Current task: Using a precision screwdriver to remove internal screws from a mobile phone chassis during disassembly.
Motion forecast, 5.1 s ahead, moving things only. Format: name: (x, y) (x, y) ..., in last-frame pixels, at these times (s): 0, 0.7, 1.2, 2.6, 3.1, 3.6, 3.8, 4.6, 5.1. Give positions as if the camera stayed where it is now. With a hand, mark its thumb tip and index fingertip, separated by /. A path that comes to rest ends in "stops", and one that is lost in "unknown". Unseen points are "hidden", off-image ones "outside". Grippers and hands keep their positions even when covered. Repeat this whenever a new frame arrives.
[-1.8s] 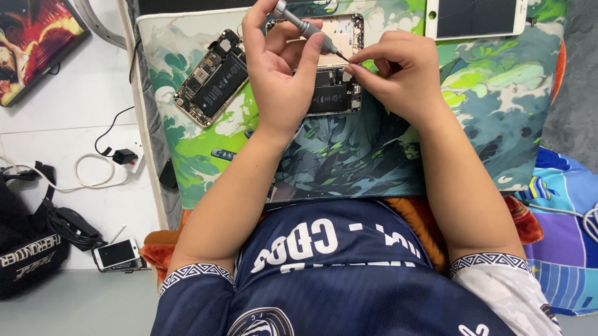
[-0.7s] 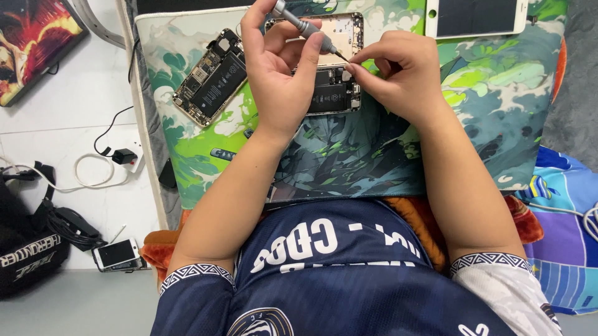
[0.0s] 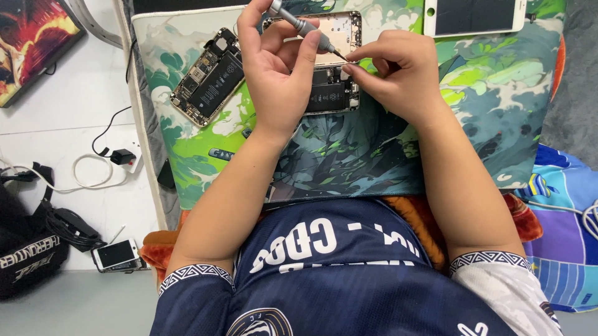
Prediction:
silver precision screwdriver: (307, 30) (308, 30) (312, 33) (357, 73) (359, 73) (342, 56) (335, 50) (307, 22) (298, 22)
left hand: (313, 36)/(274, 3) (315, 36)/(276, 3) (322, 41)/(284, 3) (364, 84)/(364, 52) (365, 84)/(368, 55) (368, 80)/(374, 90) (389, 91)/(375, 94) (312, 34)/outside (310, 32)/outside
right hand: (342, 63)/(349, 60) (344, 63)/(351, 66) (345, 65)/(355, 69) (366, 68)/(374, 70) (372, 69)/(376, 70) (370, 74)/(372, 69) (373, 73)/(373, 72) (358, 68)/(373, 68) (352, 62)/(360, 57)

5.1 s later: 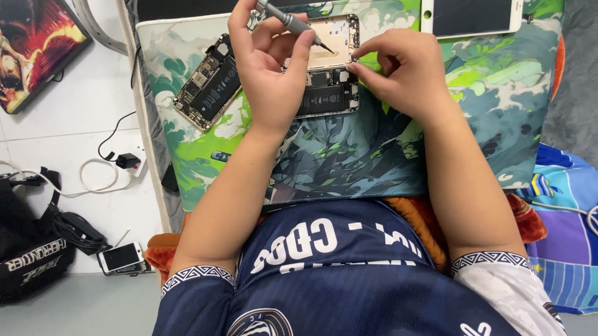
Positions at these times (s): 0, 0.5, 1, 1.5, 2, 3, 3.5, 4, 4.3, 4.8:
silver precision screwdriver: (295, 25) (304, 30) (311, 35) (324, 44) (302, 32) (298, 52) (302, 52) (307, 52) (310, 52) (240, 43)
left hand: (307, 35)/(261, 1) (315, 38)/(269, 4) (326, 47)/(280, 4) (338, 60)/(316, 26) (314, 44)/(268, 5) (305, 65)/(292, 34) (325, 61)/(313, 60) (309, 56)/(311, 63) (313, 62)/(311, 29) (216, 24)/(261, 7)
right hand: (350, 64)/(358, 58) (342, 61)/(350, 62) (343, 65)/(350, 66) (345, 68)/(348, 71) (351, 67)/(355, 53) (357, 72)/(367, 72) stops

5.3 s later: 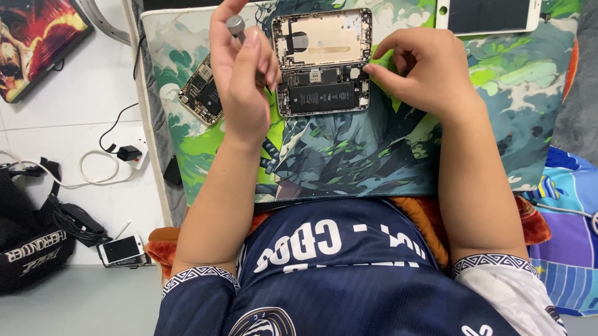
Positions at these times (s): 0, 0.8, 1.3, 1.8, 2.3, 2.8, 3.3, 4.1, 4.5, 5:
silver precision screwdriver: (239, 33) (245, 66) (232, 49) (245, 34) (268, 28) (294, 38) (303, 43) (309, 45) (315, 50) (321, 57)
left hand: (258, 37)/(249, 4) (251, 36)/(272, 17) (231, 37)/outside (253, 36)/(246, 20) (270, 38)/(265, 1) (304, 49)/(283, 13) (312, 55)/(295, 18) (317, 58)/(304, 24) (307, 89)/(334, 56) (328, 66)/(322, 33)
right hand: (371, 66)/(380, 66) (385, 52)/(387, 40) (384, 51)/(387, 45) (383, 52)/(385, 50) (384, 54)/(384, 54) (370, 85)/(378, 38) (355, 115)/(355, 65) (355, 114)/(359, 67) stops

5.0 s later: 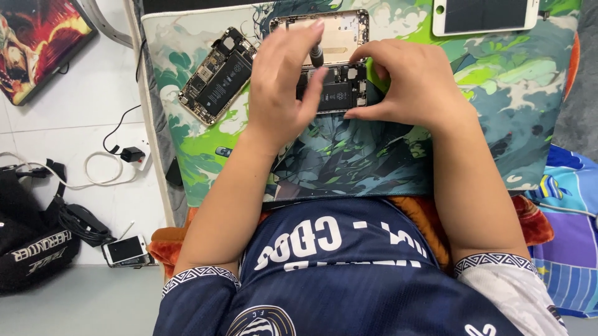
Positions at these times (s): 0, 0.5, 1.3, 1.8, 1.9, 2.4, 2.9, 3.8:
silver precision screwdriver: (317, 57) (309, 48) (317, 64) (302, 44) (306, 44) (306, 47) (307, 48) (315, 53)
left hand: (324, 67)/(316, 33) (315, 61)/(305, 28) (309, 73)/(323, 38) (311, 58)/(293, 19) (312, 59)/(301, 23) (312, 60)/(301, 26) (315, 61)/(302, 28) (322, 63)/(315, 31)
right hand: (348, 115)/(357, 66) (339, 78)/(349, 69) (347, 81)/(357, 68) (343, 82)/(350, 69) stops

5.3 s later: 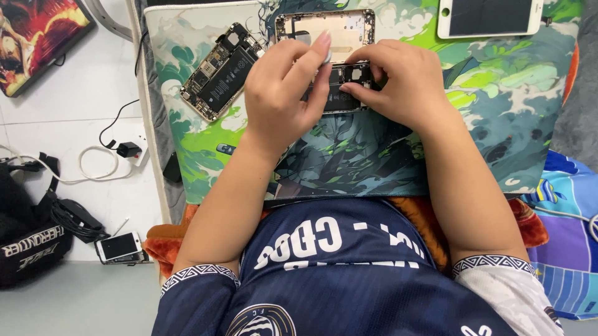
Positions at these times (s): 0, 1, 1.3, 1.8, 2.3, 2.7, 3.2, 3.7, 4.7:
silver precision screwdriver: (326, 57) (313, 46) (304, 42) (305, 42) (312, 46) (337, 48) (339, 46) (342, 48) (349, 55)
left hand: (327, 61)/(328, 38) (326, 61)/(301, 19) (315, 56)/(290, 20) (314, 54)/(299, 21) (319, 59)/(310, 27) (342, 61)/(337, 32) (343, 59)/(338, 28) (348, 66)/(363, 48) (347, 68)/(355, 35)
right hand: (346, 84)/(352, 68) (338, 80)/(346, 72) (375, 52)/(376, 56) (373, 61)/(375, 65) (374, 56)/(379, 63) (381, 59)/(382, 60) (369, 73)/(373, 72) stops

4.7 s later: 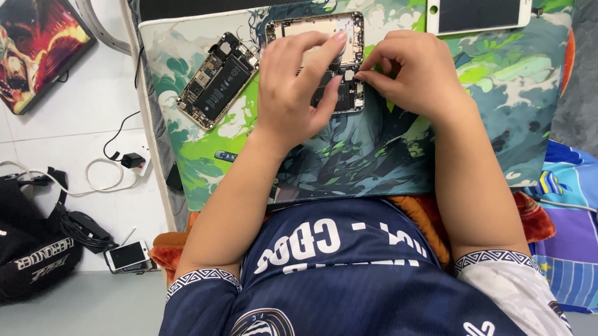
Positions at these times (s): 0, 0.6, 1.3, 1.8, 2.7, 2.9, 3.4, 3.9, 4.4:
silver precision screwdriver: (336, 58) (324, 49) (322, 51) (307, 50) (345, 69) (342, 67) (335, 61) (328, 56) (336, 64)
left hand: (335, 71)/(340, 38) (329, 63)/(320, 32) (331, 67)/(313, 34) (317, 64)/(283, 32) (342, 78)/(350, 55) (330, 99)/(360, 65) (338, 95)/(353, 51) (339, 73)/(321, 38) (344, 83)/(332, 52)
right hand: (362, 73)/(366, 73) (348, 76)/(354, 75) (344, 76)/(351, 74) (364, 52)/(366, 56) (365, 78)/(374, 76) (366, 77)/(376, 77) (365, 78)/(377, 76) (351, 82)/(358, 76) (378, 49)/(380, 54)

